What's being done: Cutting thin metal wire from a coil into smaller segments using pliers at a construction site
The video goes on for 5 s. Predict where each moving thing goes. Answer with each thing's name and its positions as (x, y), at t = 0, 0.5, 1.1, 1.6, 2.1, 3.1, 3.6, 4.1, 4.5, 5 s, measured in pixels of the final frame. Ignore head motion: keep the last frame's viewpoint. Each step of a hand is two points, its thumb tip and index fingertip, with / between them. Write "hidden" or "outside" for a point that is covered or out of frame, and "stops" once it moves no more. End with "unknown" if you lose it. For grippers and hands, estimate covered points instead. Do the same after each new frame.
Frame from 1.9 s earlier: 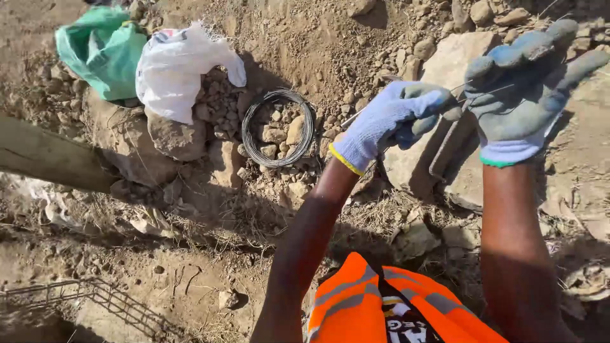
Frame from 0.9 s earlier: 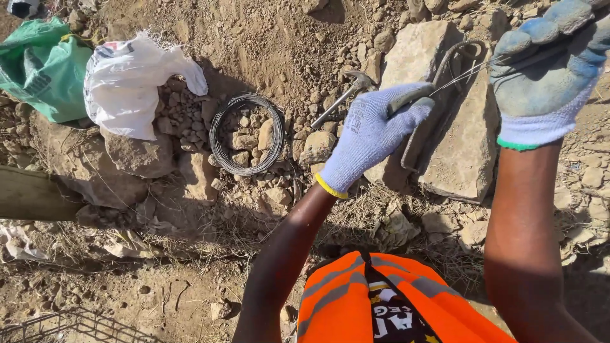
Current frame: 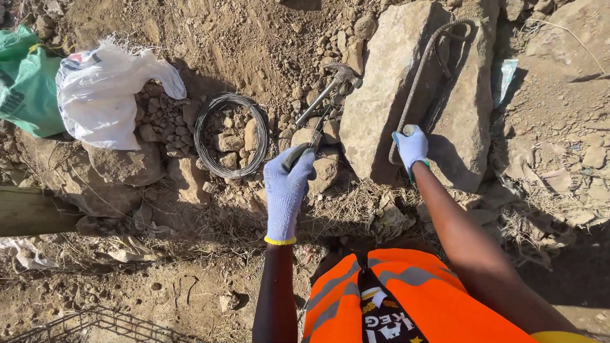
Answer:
short length of thin wire: (322, 122) (300, 154) (307, 160) (260, 159) (239, 147) (361, 91) (416, 66) hidden hidden hidden
hacksaw with bent rebar frame: (422, 86) (442, 70) (440, 59) (404, 27) stops
metal claw hammer: (327, 91) (327, 91) (327, 91) (327, 91) (319, 92) (451, 81) (441, 79) (438, 82) (438, 85) (445, 92)
left hand: (315, 153)/(317, 144) (298, 168)/(298, 161) (310, 179)/(310, 172) (256, 188)/(258, 183) (236, 164)/(237, 161) (398, 88)/(403, 71) (402, 83)/(404, 72) (411, 87)/(408, 63) (403, 86)/(399, 71) (403, 80)/(401, 83)
right hand: (391, 136)/(402, 132) (433, 114)/(423, 116) (441, 93)/(443, 84) (331, 106)/(333, 105) (313, 91)/(310, 106) (432, 94)/(434, 88) (429, 79)/(437, 75) (432, 77)/(424, 91) (435, 86)/(424, 94) (443, 93)/(432, 102)

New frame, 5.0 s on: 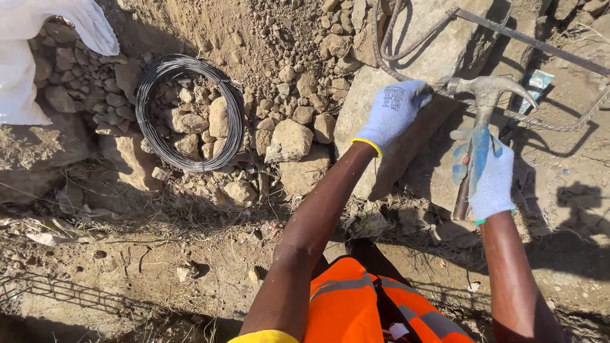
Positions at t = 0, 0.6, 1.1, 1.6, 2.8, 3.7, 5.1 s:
short length of thin wire: hidden hidden hidden hidden hidden (464, 142) (429, 250)
metal claw hammer: (480, 129) (493, 116) (468, 123) (471, 123) (488, 142) (455, 213) (455, 213)
left hand: (428, 95)/(424, 97) (425, 94)/(423, 101) (425, 94)/(421, 101) (425, 95)/(420, 103) (422, 97)/(423, 103) (448, 172)/(457, 150) (416, 286)/(418, 262)
right hand: (478, 130)/(462, 139) (493, 120)/(477, 143) (475, 131)/(479, 121) (477, 124)/(459, 140) (483, 151)/(488, 148) (477, 151)/(474, 124) (445, 239)/(441, 225)

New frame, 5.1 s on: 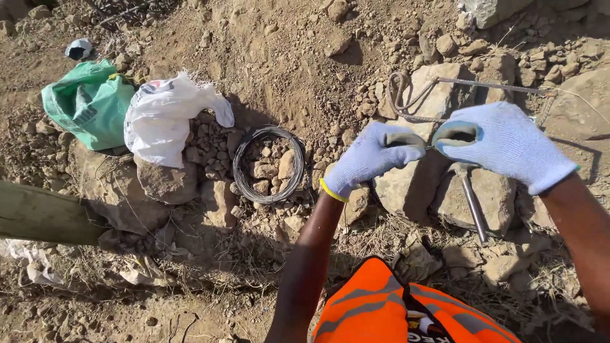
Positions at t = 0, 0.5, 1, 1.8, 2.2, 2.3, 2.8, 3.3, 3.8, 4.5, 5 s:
short length of thin wire: (429, 147) (425, 173) (433, 148) (400, 120) (417, 145) (422, 151) (442, 180) (445, 167) (430, 170) (439, 150) (445, 139)
left hand: (420, 152)/(423, 153) (405, 168)/(419, 171) (429, 154)/(424, 161) (394, 130)/(389, 124) (357, 146)/(353, 144) (358, 149)/(353, 148) (448, 185)/(441, 182) (415, 182)/(391, 199) (420, 178)/(419, 184) (428, 158)/(428, 166) (434, 159)/(438, 153)
right hand: (438, 144)/(437, 143) (437, 170)/(427, 168) (443, 155)/(442, 154) (472, 149)/(462, 149) (473, 160)/(473, 153) (468, 161)/(469, 152) (453, 183)/(444, 166) (489, 178)/(490, 163) (439, 175)/(430, 159) (457, 152)/(454, 145) (475, 150)/(462, 131)

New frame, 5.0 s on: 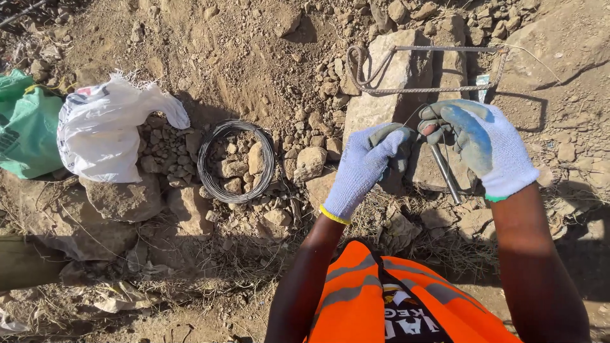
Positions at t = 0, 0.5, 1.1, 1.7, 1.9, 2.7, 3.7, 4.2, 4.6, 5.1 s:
short length of thin wire: (416, 111) (433, 113) (418, 133) (417, 146) (426, 146) (436, 145) (430, 146) (424, 137) (426, 130) (420, 81)
left hand: (408, 134)/(411, 127) (411, 138)/(417, 137) (412, 143)/(417, 146) (415, 177)/(416, 164) (418, 172)/(430, 189) (427, 169)/(420, 188) (411, 171)/(426, 189) (400, 166)/(408, 170) (411, 156)/(410, 149) (407, 114)/(404, 109)
right hand: (446, 118)/(431, 101) (463, 107)/(417, 107) (451, 105)/(426, 109) (476, 111)/(443, 114) (464, 112)/(436, 116) (464, 104)/(441, 114) (447, 129)/(420, 128) (437, 120)/(417, 122) (437, 85)/(435, 81) (450, 70)/(449, 69)

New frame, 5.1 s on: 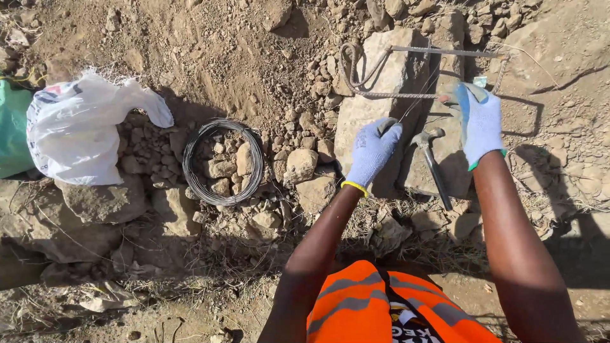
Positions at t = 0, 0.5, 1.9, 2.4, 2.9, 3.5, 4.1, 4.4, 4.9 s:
short length of thin wire: (419, 93) (411, 84) (429, 77) (428, 75) (425, 73) (422, 69) (427, 65) (424, 68) (426, 79)
metal claw hammer: (433, 164) (435, 161) (424, 97) (433, 98) (426, 92) (431, 93) (431, 86) (429, 97) (424, 92)
left hand: (404, 128)/(401, 121) (399, 107)/(397, 108) (394, 116)/(399, 119) (403, 119)/(402, 125) (403, 111)/(402, 122) (400, 108)/(400, 114) (401, 112)/(397, 114) (400, 110)/(397, 112) (396, 115)/(393, 117)
right hand: (451, 86)/(450, 83) (431, 174)/(438, 163) (427, 96)/(426, 106) (443, 95)/(436, 100) (437, 96)/(431, 94) (436, 98)/(435, 92) (443, 86)/(432, 91) (438, 95)/(430, 100) (433, 93)/(429, 103)

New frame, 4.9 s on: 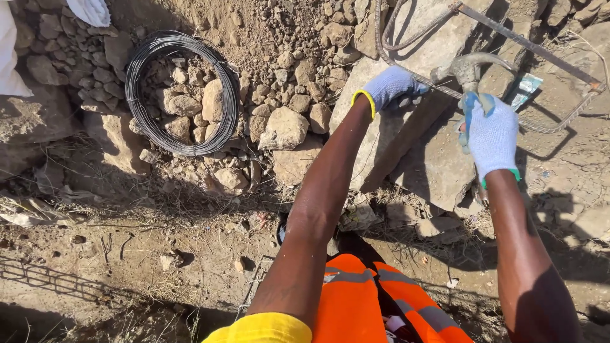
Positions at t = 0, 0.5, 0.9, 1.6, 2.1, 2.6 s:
short length of thin wire: (472, 64) (467, 73) (463, 79) hidden hidden hidden
metal claw hammer: (471, 100) (485, 99) (476, 150) (474, 102) (468, 105) (484, 104)
left hand: (414, 95)/(410, 99) (425, 96)/(405, 96) (419, 96)/(406, 100) (428, 86)/(412, 94) stops
right hand: (479, 99)/(468, 111) (488, 107)/(482, 115) (479, 153)/(477, 149) (473, 102)/(465, 100) (468, 104)/(476, 97) (473, 108)/(487, 99)

